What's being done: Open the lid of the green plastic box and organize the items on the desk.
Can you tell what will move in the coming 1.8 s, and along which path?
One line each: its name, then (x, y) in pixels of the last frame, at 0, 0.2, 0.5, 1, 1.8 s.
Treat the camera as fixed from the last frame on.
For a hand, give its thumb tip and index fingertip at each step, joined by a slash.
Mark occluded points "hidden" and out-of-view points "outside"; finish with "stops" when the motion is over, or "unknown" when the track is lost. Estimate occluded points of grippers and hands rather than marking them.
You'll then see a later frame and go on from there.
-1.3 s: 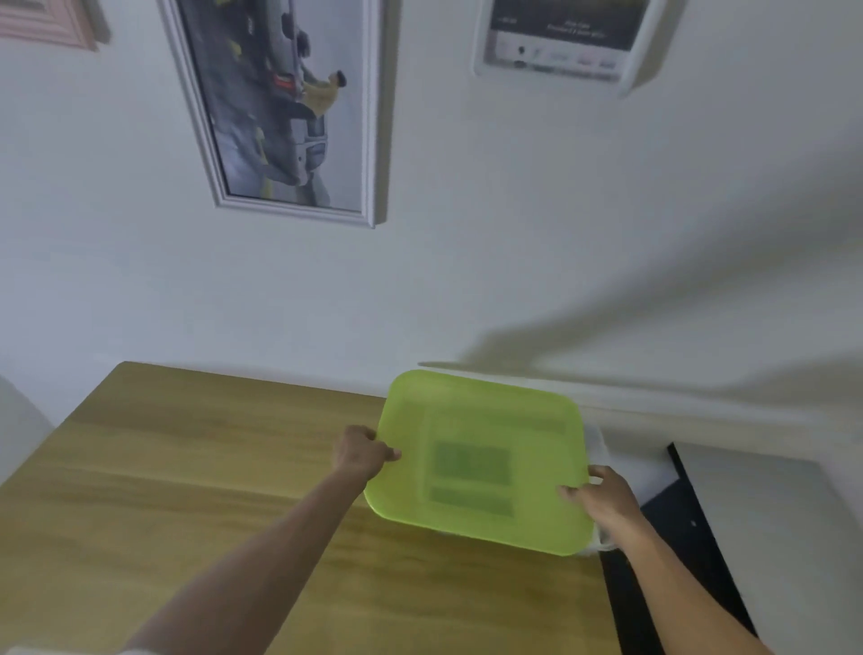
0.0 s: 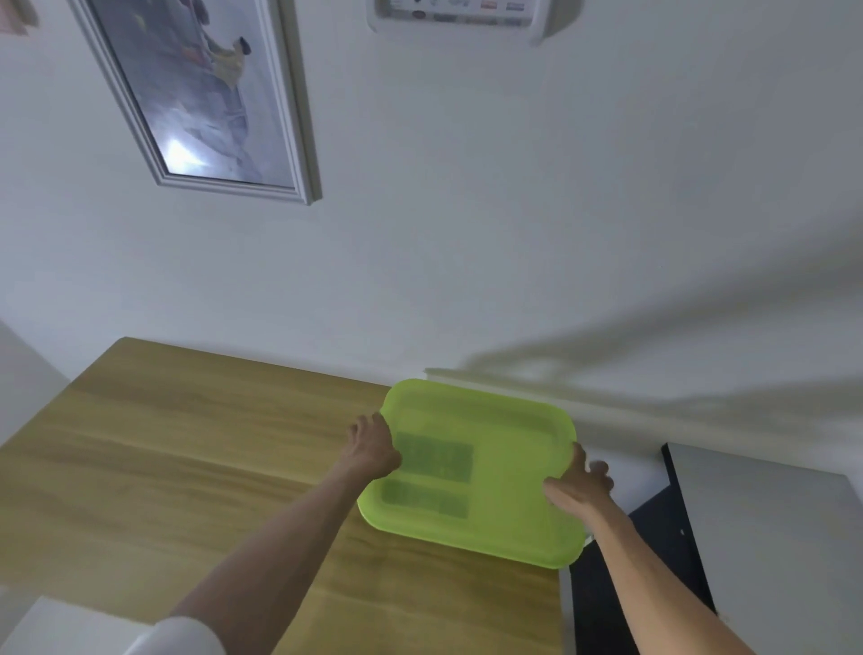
left hand: (388, 458)/(375, 423) (415, 464)/(401, 409) (431, 446)/(401, 408) (431, 437)/(405, 399) (434, 431)/(406, 396)
right hand: (553, 495)/(576, 449) (530, 474)/(544, 431) (524, 458)/(543, 431) (523, 450)/(545, 422) (522, 445)/(543, 419)

